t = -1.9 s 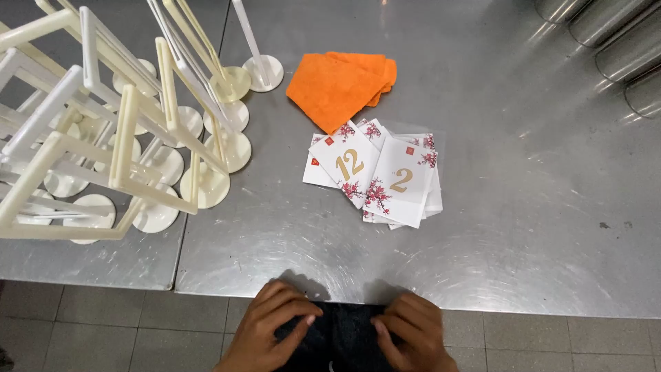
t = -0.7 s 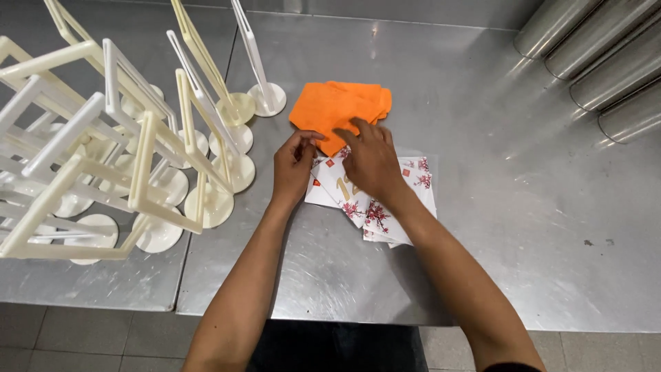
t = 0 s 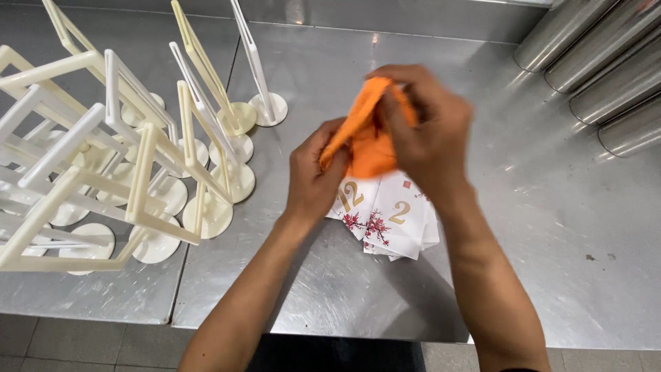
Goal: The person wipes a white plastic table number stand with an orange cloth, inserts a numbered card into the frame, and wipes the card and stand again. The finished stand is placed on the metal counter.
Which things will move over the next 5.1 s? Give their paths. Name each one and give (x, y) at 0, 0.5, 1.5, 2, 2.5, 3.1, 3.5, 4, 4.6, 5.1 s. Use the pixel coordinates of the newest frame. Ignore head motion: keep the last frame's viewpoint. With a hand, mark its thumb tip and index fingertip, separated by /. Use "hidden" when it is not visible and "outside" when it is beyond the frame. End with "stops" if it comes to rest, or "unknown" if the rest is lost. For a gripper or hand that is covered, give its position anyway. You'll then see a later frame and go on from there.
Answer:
orange cloth: (370, 129) (390, 154) (344, 151) (356, 152) (372, 164) (390, 164) (391, 158) (409, 156) (385, 186) (394, 210)
left hand: (341, 147)/(355, 124) (317, 115)/(335, 121) (305, 113)/(313, 109) (317, 129)/(298, 142) (318, 165)/(307, 145) (287, 171)/(296, 138) (282, 132)/(274, 119) (305, 143)/(296, 152) (373, 166)/(369, 158) (334, 161)/(359, 165)
right hand: (387, 83)/(375, 84) (479, 83)/(467, 97) (384, 122)/(371, 134) (419, 134)/(421, 122) (455, 149)/(451, 129) (470, 172)/(486, 128) (479, 172)/(498, 132) (503, 149)/(514, 157) (413, 175)/(404, 176) (420, 179)/(427, 171)

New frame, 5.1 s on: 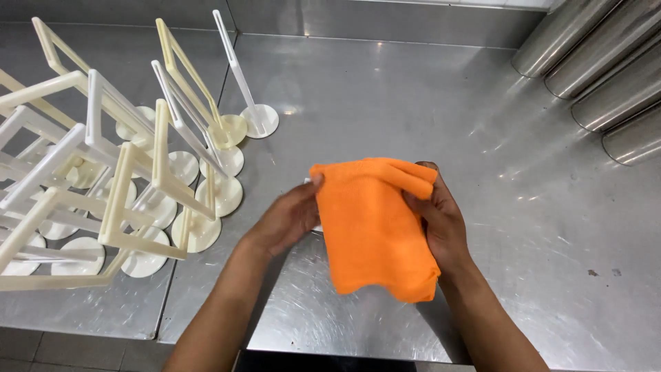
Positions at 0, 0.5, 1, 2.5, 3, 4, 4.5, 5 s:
orange cloth: (376, 227) (355, 212) (350, 214) (367, 174) (448, 150) (430, 163) (351, 198) (401, 177)
clear plastic sheet: hidden hidden hidden hidden hidden (320, 167) (320, 207) (319, 196)
floral number 2 card: (380, 231) (380, 231) (380, 231) hidden (392, 226) (395, 219) stops
left hand: (318, 176)/(347, 178) (333, 219)/(339, 180) (309, 199)/(302, 209) (362, 164)/(336, 119) (391, 229)/(368, 192) (321, 197)/(329, 153) (293, 174)/(343, 166) (294, 176)/(338, 159)
right hand: (407, 193)/(414, 185) (376, 207)/(366, 188) (391, 212)/(383, 185) (402, 180)/(369, 170) (451, 154)/(457, 145) (445, 171)/(456, 171) (348, 227)/(345, 181) (394, 195)/(394, 168)

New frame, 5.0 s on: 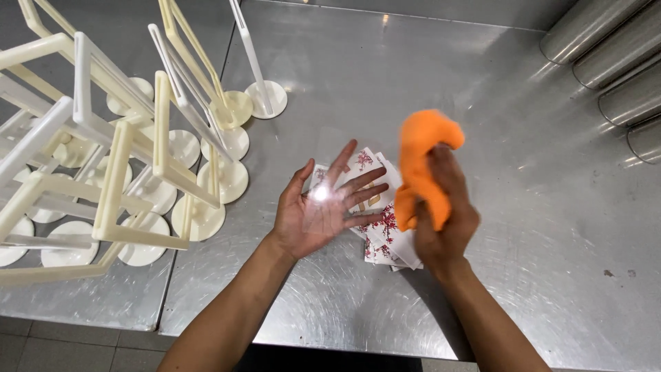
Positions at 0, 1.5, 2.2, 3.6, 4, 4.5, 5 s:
orange cloth: (426, 167) (323, 219) (336, 213) (354, 229) (409, 175) (365, 193) (346, 195)
clear plastic sheet: (333, 184) (336, 176) (339, 177) (325, 175) (336, 169) (337, 198) (347, 192)
left hand: (307, 161)/(354, 143) (304, 151)/(347, 143) (300, 154)/(345, 137) (303, 155)/(335, 146) (334, 171)/(331, 142) (307, 164)/(370, 160) (315, 154)/(376, 156)
right hand: (416, 186)/(419, 157) (327, 268)/(306, 241) (336, 255)/(317, 228) (359, 235)/(344, 218) (437, 160)/(425, 149) (354, 220)/(347, 178) (344, 240)/(328, 207)

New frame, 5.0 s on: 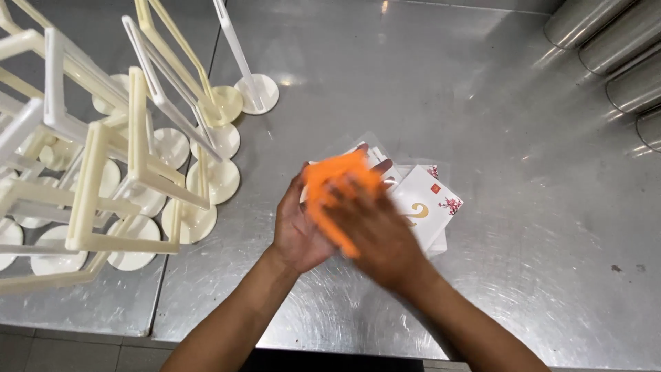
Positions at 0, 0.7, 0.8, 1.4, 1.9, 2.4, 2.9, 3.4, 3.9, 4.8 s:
orange cloth: (341, 194) (322, 213) (317, 219) (317, 226) (331, 200) (370, 172) (368, 177) (369, 174) (319, 265) (357, 184)
clear plastic sheet: (341, 191) (335, 174) (332, 177) (335, 182) (332, 189) (331, 185) (331, 191) (332, 191) (331, 177) (333, 190)
left hand: (307, 152)/(371, 153) (297, 153)/(349, 139) (297, 159)/(346, 138) (298, 155)/(351, 141) (312, 186)/(356, 170) (300, 161)/(349, 143) (307, 164)/(356, 153) (312, 164)/(365, 160) (293, 151)/(344, 135) (320, 170)/(368, 163)
right hand: (339, 240)/(323, 206) (325, 267)/(300, 236) (322, 271)/(296, 239) (330, 261)/(296, 249) (325, 241)/(306, 217) (360, 201)/(345, 176) (357, 202)/(346, 167) (354, 200)/(342, 171) (325, 278)/(302, 239) (345, 208)/(334, 179)

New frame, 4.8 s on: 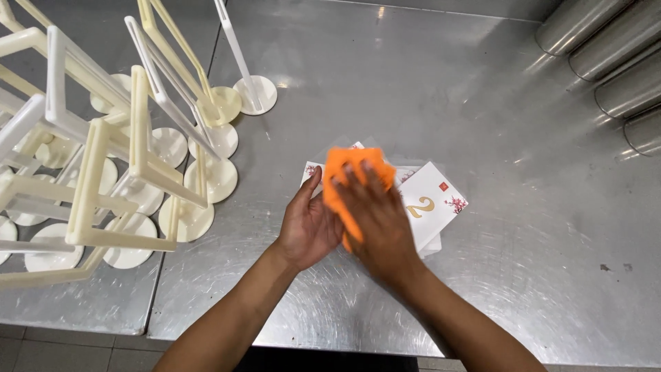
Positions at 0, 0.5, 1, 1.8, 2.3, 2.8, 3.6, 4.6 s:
orange cloth: (354, 188) (323, 221) (464, 153) (340, 195) (343, 196) (311, 251) (332, 260) (332, 260)
clear plastic sheet: (330, 194) (335, 186) (317, 189) (328, 202) (328, 201) (274, 163) (334, 182) (381, 169)
left hand: (318, 174)/(365, 167) (300, 163)/(351, 150) (299, 173)/(333, 140) (295, 169)/(354, 164) (309, 164)/(363, 163) (222, 142)/(270, 102) (291, 170)/(334, 138) (185, 82)/(117, 80)
right hand: (343, 212)/(332, 183) (327, 251)/(303, 220) (509, 166)/(487, 147) (331, 228)/(321, 190) (342, 223)/(324, 192) (331, 280)/(298, 267) (362, 200)/(355, 188) (381, 186)/(377, 182)

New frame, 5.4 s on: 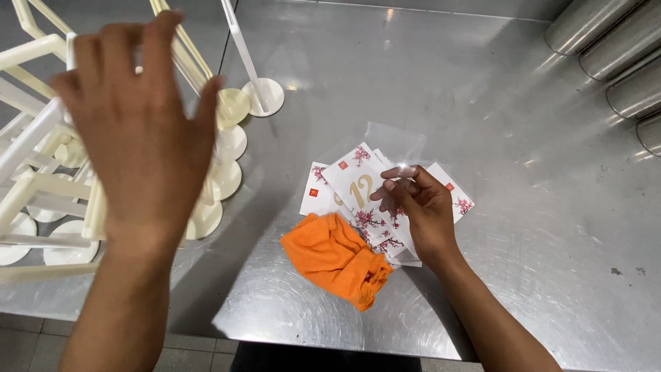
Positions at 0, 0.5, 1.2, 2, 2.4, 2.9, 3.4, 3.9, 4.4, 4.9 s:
clear plastic sheet: (388, 168) (398, 171) (445, 171) (451, 95) (443, 91) (419, 103) (390, 97) (372, 96) (373, 72) (366, 75)
white plastic frame stand: (240, 38) (238, 40) (326, 93) (352, 156) (353, 157) (356, 157) (351, 153) (346, 150) (357, 124) (347, 150)
left hand: (219, 83)/(175, 19) (271, 61)/(226, 35) (291, 104)/(290, 67) (302, 149)/(318, 131) (303, 152)/(317, 129) (307, 154)/(324, 127) (305, 150)/(316, 118) (301, 147)/(308, 114) (319, 112)/(322, 79) (312, 124)/(312, 97)
right hand: (388, 183)/(384, 179) (394, 180)/(390, 177) (468, 162)/(457, 162) (500, 93)/(523, 81) (495, 91)/(516, 82) (456, 101)/(481, 95) (406, 110)/(448, 70) (393, 113)/(463, 51) (410, 81)/(468, 11) (386, 76)/outside

